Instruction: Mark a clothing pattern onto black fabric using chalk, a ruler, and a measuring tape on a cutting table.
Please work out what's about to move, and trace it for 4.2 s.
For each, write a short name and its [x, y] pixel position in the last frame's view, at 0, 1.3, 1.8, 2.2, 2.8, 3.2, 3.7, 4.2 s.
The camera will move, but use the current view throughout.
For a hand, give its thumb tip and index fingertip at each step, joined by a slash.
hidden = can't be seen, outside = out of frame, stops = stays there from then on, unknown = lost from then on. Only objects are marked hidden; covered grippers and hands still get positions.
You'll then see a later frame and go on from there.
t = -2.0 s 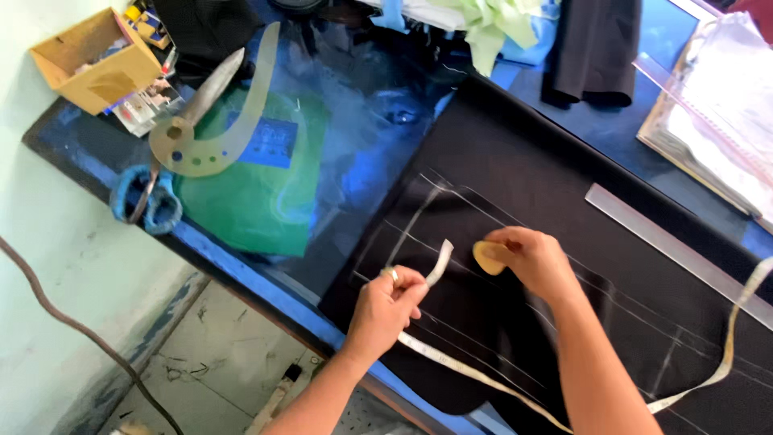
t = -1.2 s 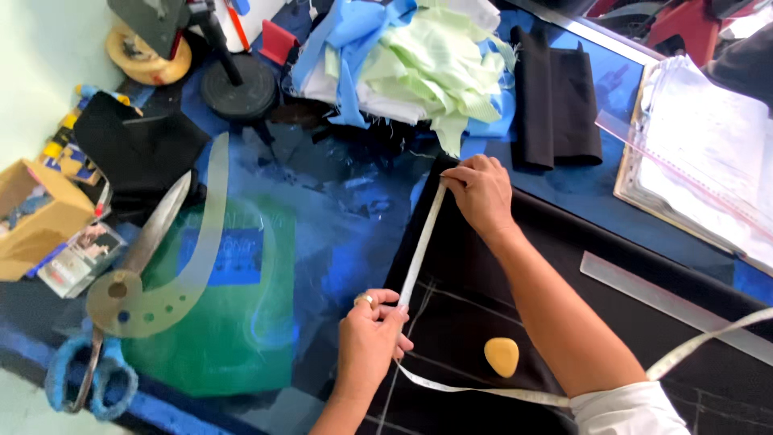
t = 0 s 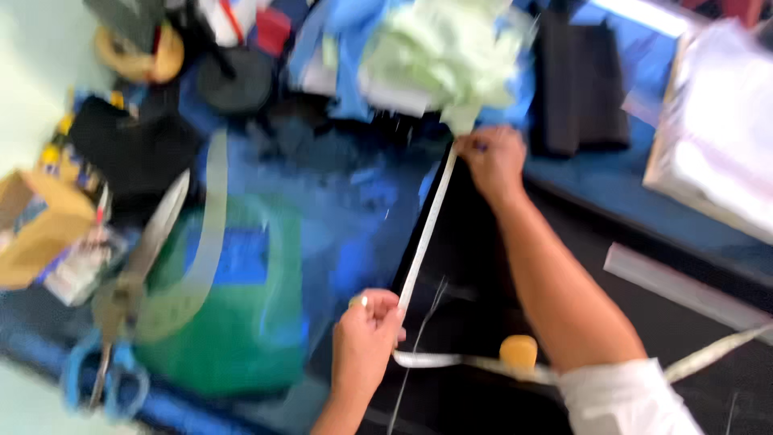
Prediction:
pale measuring tape: [489, 365] [480, 382] [481, 383] [481, 389] [532, 378] [533, 376] [505, 385] [534, 375]
yellow tailor's chalk: [518, 352] [518, 352] [518, 352] [517, 355] [409, 315] [394, 328] [468, 284] [617, 337]
left hand: [397, 310]/[397, 306] [371, 356]/[372, 341] [377, 355]/[373, 349] [379, 356]/[367, 362] [376, 353]/[373, 353] [375, 353]/[375, 350] [379, 358]/[376, 345] [388, 403]/[390, 386]
right hand: [460, 144]/[462, 138] [458, 138]/[459, 130] [473, 316]/[478, 302] [495, 358]/[522, 344] [409, 329]/[416, 308] [387, 342]/[392, 334] [470, 302]/[473, 294] [632, 352]/[637, 336]

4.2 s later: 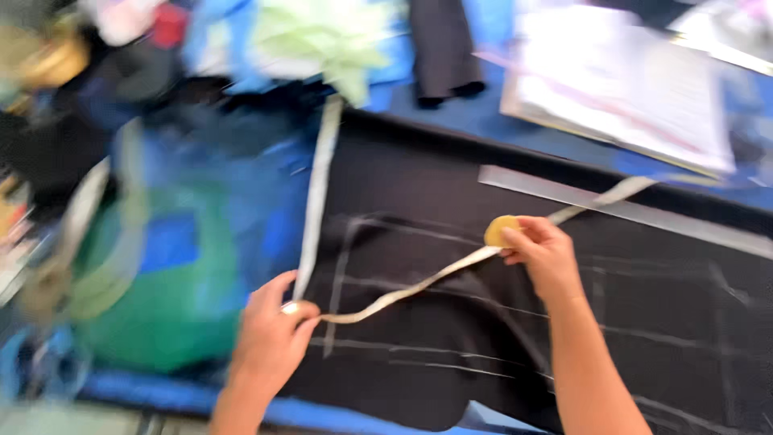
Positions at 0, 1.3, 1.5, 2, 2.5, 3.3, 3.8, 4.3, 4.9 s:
pale measuring tape: [441, 273] [715, 220] [665, 172] [646, 176] stops
yellow tailor's chalk: [501, 232] [640, 333] stops
black chalk-marked trouser panel: [531, 317] [643, 337] [601, 329] [500, 305] [481, 299] [617, 324] [592, 322] [622, 335] [502, 314]
left hand: [316, 313]/[316, 299] [648, 284]/[647, 264] [510, 339]/[509, 335] [325, 349]/[307, 352] [319, 339]/[309, 343] [597, 354]/[597, 346] [763, 317]/[771, 308] outside [760, 262]/[760, 259]
right hand: [506, 234]/[510, 224] outside [679, 107]/[682, 107] [382, 226]/[381, 213] [358, 224]/[358, 207] [673, 306]/[669, 307] outside outside outside

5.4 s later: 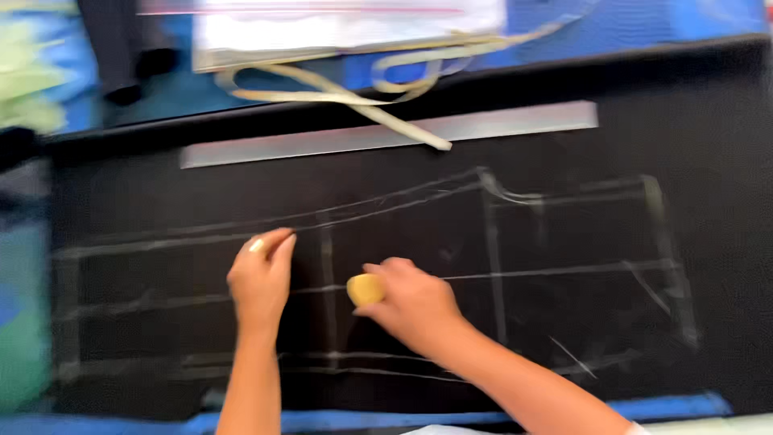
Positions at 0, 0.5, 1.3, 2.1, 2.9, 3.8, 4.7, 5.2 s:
yellow tailor's chalk: [365, 289] [635, 264] [700, 260] [704, 192] stops
long translucent straight ruler: [393, 134] [393, 134] [393, 134] [393, 134] [393, 134] [393, 134] [393, 134] [346, 136]
black chalk-marked trouser panel: [332, 288] [332, 288] [332, 288] [441, 282] [522, 281] [536, 277] [351, 301] [351, 301]
left hand: [288, 239]/[290, 233] [514, 272]/[519, 266] [663, 305]/[673, 282] [624, 219]/[646, 199] [655, 205]/[657, 193] [652, 204]/[652, 191] [581, 316]/[575, 263] [499, 363]/[483, 327]
right hand: [368, 310]/[371, 273] [626, 275]/[625, 267] [718, 259]/[713, 254] [736, 209]/[758, 201] [691, 324]/[691, 335] [694, 322]/[695, 332] [597, 253]/[597, 238] [498, 136]/[502, 94]

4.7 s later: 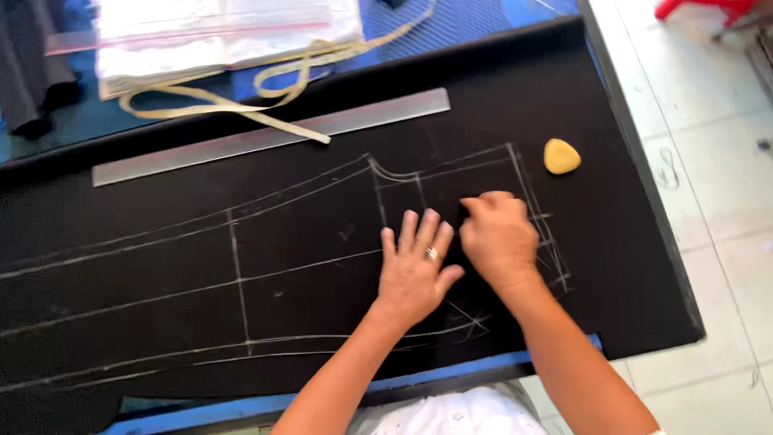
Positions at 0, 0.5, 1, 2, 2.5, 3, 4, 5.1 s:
long translucent straight ruler: [275, 137] [257, 142] [281, 156] [491, 209] [467, 199] [494, 223] stops
black chalk-marked trouser panel: [260, 278] [260, 278] [260, 278] [260, 278] [260, 278] [260, 278] [145, 309] [173, 281]
left hand: [461, 274]/[450, 228] [390, 325]/[369, 292] [352, 246]/[328, 207] [421, 251]/[405, 205] [419, 283]/[398, 233] [301, 314]/[249, 298] [0, 391]/outside [27, 357]/outside
right hand: [471, 218]/[468, 205] [385, 129]/[384, 93] [389, 161]/[391, 131] [544, 369]/[569, 350] [484, 315]/[503, 285] [443, 253]/[446, 246] [75, 364]/[58, 365] outside

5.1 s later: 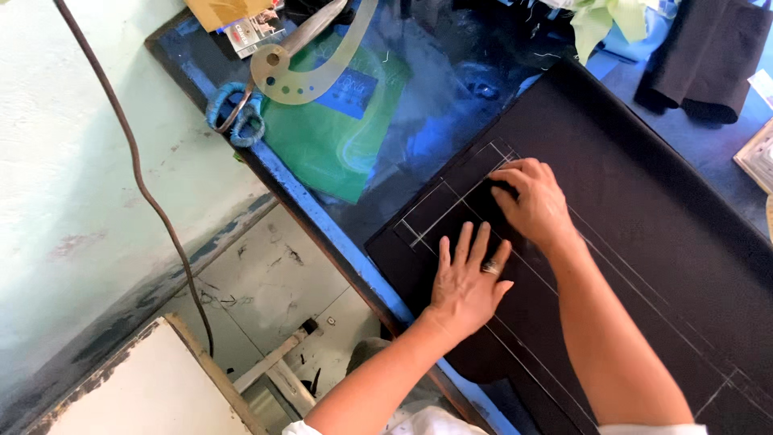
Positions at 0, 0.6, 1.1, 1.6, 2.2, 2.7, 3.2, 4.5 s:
black chalk-marked trouser panel: [550, 296] [625, 402] [625, 402] [625, 402] [625, 402] [625, 402] [639, 389] [656, 401]
left hand: [507, 281]/[502, 240] [592, 374]/[624, 343] outside [692, 424]/[707, 377] outside outside outside [563, 372]/[559, 370]
right hand: [499, 190]/[495, 177] [624, 394]/[626, 386] outside outside outside outside outside outside

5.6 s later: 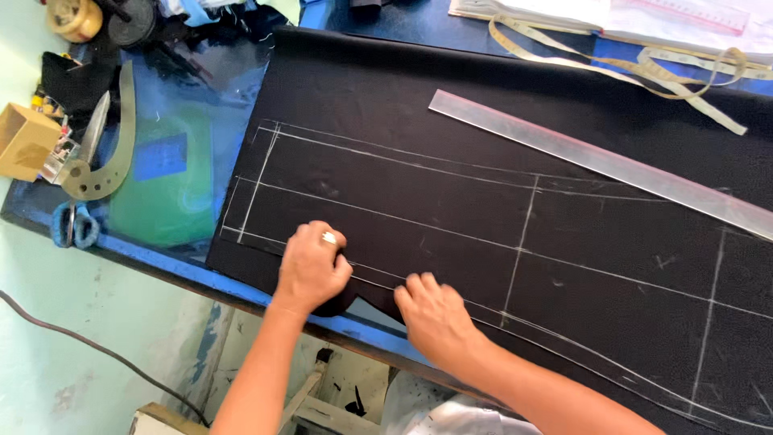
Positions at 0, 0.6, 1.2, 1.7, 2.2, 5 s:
long translucent straight ruler: [610, 164] [610, 164] [610, 164] [610, 164] [618, 144] [582, 132]
left hand: [341, 259]/[341, 249] [326, 225]/[324, 192] [631, 329]/[648, 299] [530, 277]/[516, 227] [519, 269]/[508, 218] [242, 202]/[237, 204]
right hand: [412, 300]/[408, 293] [464, 293]/[455, 288] outside outside [766, 203]/outside unknown

